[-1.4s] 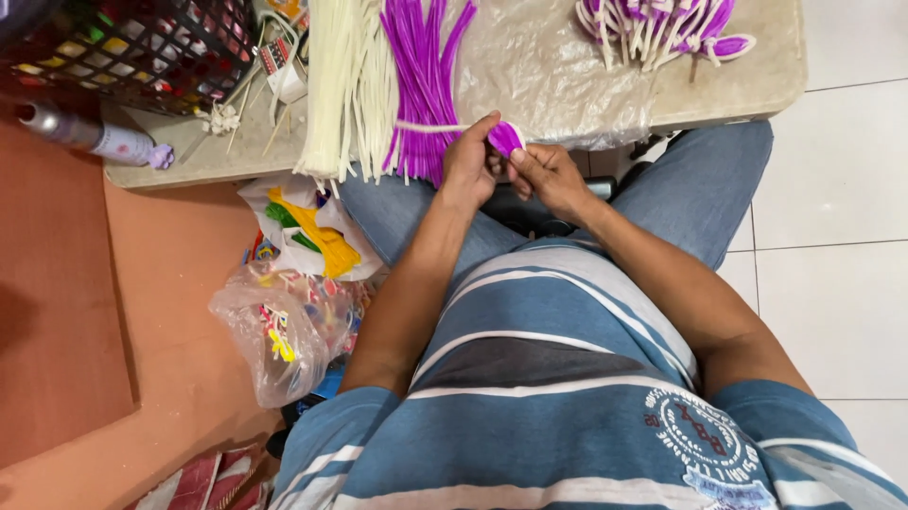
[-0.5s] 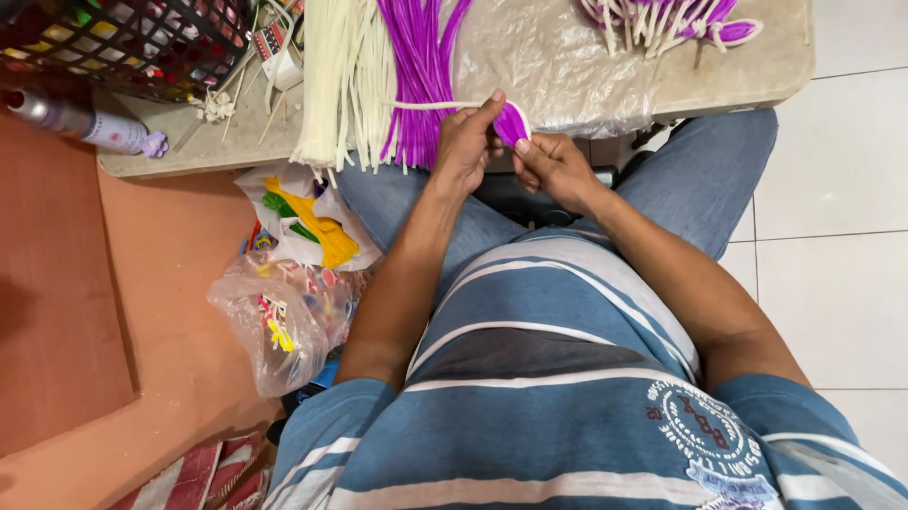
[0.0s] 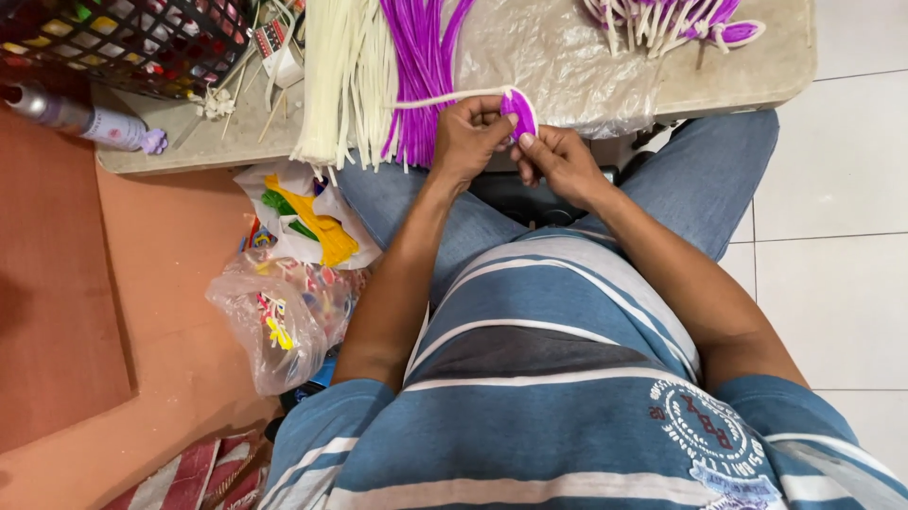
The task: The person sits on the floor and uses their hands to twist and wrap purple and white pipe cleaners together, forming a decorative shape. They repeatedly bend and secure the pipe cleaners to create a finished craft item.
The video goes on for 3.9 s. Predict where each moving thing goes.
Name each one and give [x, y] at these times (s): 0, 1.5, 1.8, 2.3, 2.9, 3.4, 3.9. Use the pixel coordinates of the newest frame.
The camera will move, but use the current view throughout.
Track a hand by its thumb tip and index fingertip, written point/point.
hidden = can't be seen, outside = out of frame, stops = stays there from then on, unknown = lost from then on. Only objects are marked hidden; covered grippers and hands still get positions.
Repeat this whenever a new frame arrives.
purple and white pipe cleaner petal: [519, 116] [526, 111] [526, 107] [529, 104] [524, 110] [512, 130] [509, 139]
left hand: [517, 117]/[516, 103] [494, 115]/[505, 106] [510, 128]/[513, 109] [520, 124]/[516, 113] [523, 126]/[516, 121] [502, 98]/[505, 113] [507, 100]/[501, 125]
right hand: [521, 136]/[513, 158] [533, 127]/[532, 160] [529, 125]/[524, 157] [527, 120]/[527, 154] [523, 129]/[522, 162] [517, 149]/[521, 177] [518, 154]/[523, 186]

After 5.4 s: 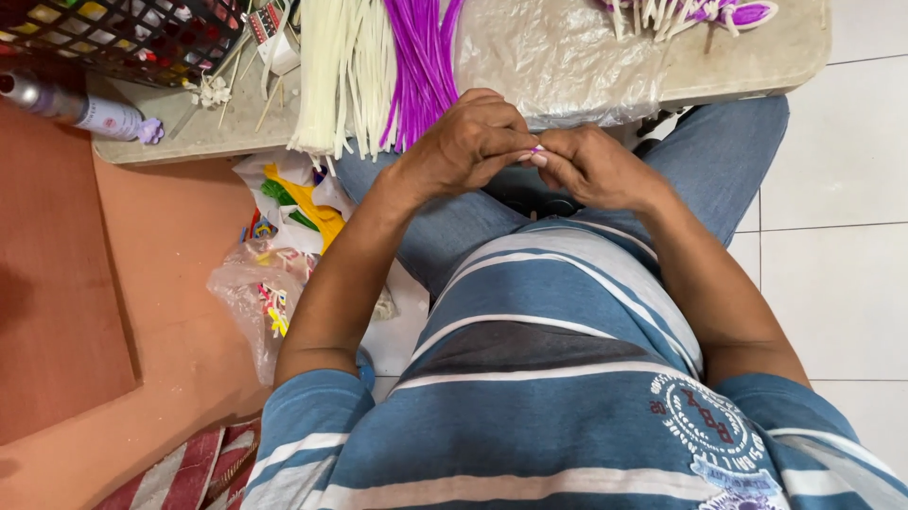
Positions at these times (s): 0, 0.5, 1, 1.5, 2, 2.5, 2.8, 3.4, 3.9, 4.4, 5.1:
purple and white pipe cleaner petal: [533, 149] [534, 146] [523, 142] [509, 118] [501, 113] [512, 110] [514, 113] [516, 119] [514, 116] [514, 119] [534, 160]
left hand: [536, 156]/[545, 154] [532, 151]/[537, 144] [528, 148]/[530, 139] [492, 84]/[492, 103] [517, 114]/[508, 116] [519, 110]/[511, 105] [526, 128]/[513, 105] [493, 93]/[500, 110] [516, 111]/[505, 89] [493, 88]/[500, 106] [530, 164]/[536, 156]
right hand: [529, 161]/[547, 180] [523, 158]/[528, 151] [528, 145]/[551, 164] [529, 141]/[538, 163] [523, 142]/[526, 159] [527, 135]/[538, 169] [528, 143]/[540, 178] [531, 139]/[542, 175] [529, 140]/[542, 172] [527, 145]/[538, 173] [533, 164]/[565, 190]

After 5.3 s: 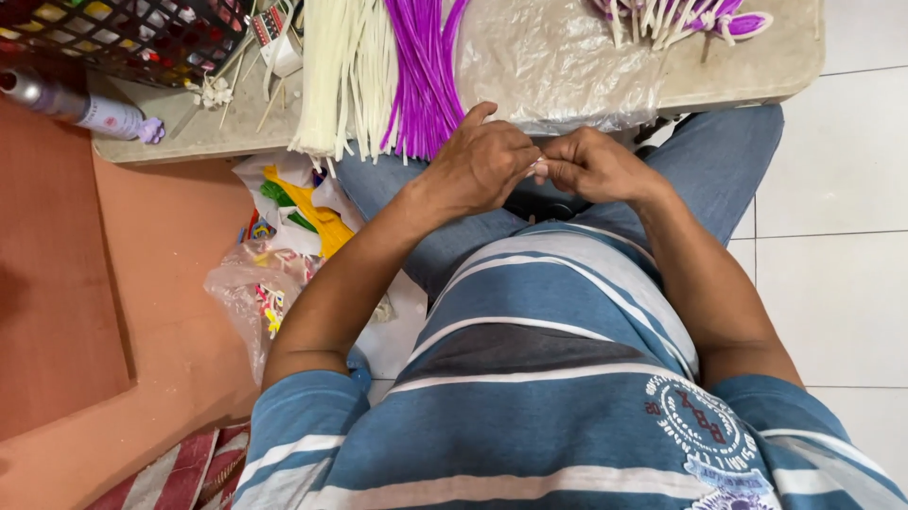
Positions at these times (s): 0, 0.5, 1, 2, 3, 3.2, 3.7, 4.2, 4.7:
purple and white pipe cleaner petal: [535, 167] [529, 140] [527, 135] [515, 115] [516, 159] [510, 160] [539, 163] [533, 96] [553, 111]
left hand: [534, 167]/[532, 166] [518, 147]/[524, 142] [513, 147]/[520, 144] [506, 120]/[509, 111] [528, 141]/[531, 136] [531, 139]/[530, 135] [533, 166]/[540, 166] [534, 118]/[534, 124] [545, 131]/[546, 133]
right hand: [530, 168]/[563, 193] [542, 135]/[539, 145] [548, 137]/[542, 136] [522, 121]/[520, 122] [561, 108]/[547, 103] [530, 144]/[532, 131] [544, 176]/[546, 179] [530, 142]/[533, 150] [544, 118]/[536, 121]

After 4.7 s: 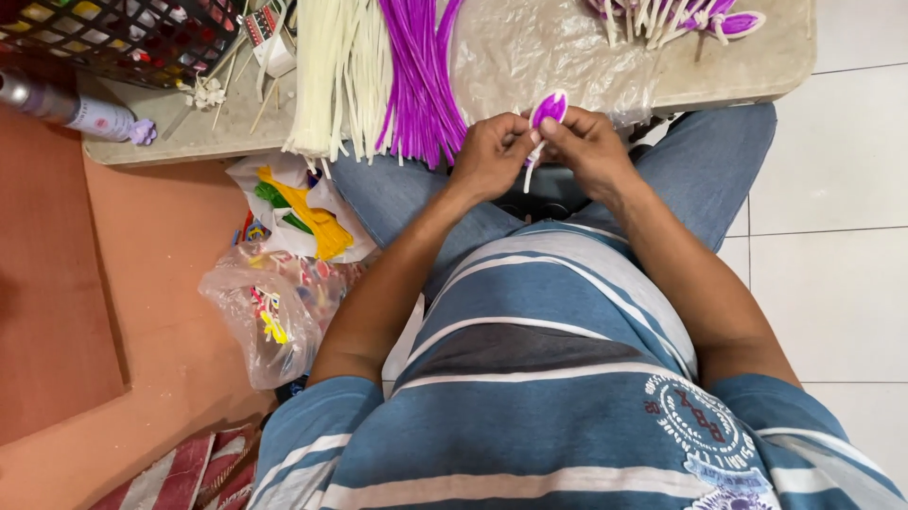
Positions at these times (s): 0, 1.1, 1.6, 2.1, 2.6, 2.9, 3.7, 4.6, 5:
purple and white pipe cleaner petal: [548, 113] [531, 135] [524, 129] [520, 135] [517, 150] [523, 147] [536, 148] [529, 148] [517, 131]
left hand: [540, 134]/[541, 135] [528, 119]/[525, 119] [508, 97]/[518, 115] [511, 105]/[506, 129] [521, 122]/[515, 135] [530, 146]/[525, 139] [525, 153]/[526, 148] [530, 122]/[528, 129] [510, 100]/[509, 116]
right hand: [539, 121]/[531, 124] [519, 168]/[519, 174] [523, 159]/[520, 173] [519, 163]/[518, 177] [526, 148]/[522, 143] [531, 146]/[536, 140] [524, 147]/[533, 148] [540, 140]/[542, 136] [520, 159]/[522, 175]

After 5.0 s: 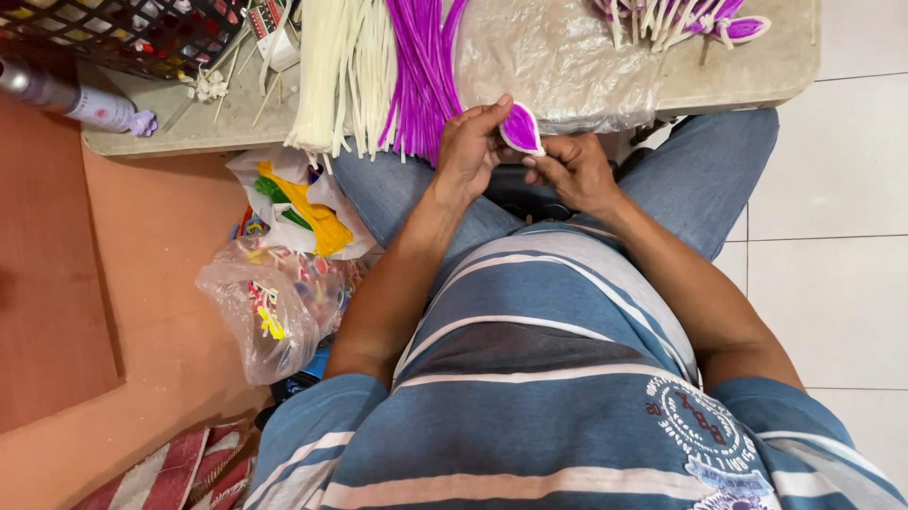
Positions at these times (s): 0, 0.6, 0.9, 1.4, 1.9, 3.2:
left hand: [513, 97]/[512, 113] [507, 93]/[502, 115] [504, 90]/[527, 93] [529, 124]/[525, 125] [528, 107]/[515, 130] [505, 171]/[506, 160]
right hand: [522, 157]/[524, 173] [524, 150]/[523, 165] [522, 155]/[522, 170] [518, 156]/[522, 163] [516, 143]/[515, 158] [651, 23]/[628, 50]

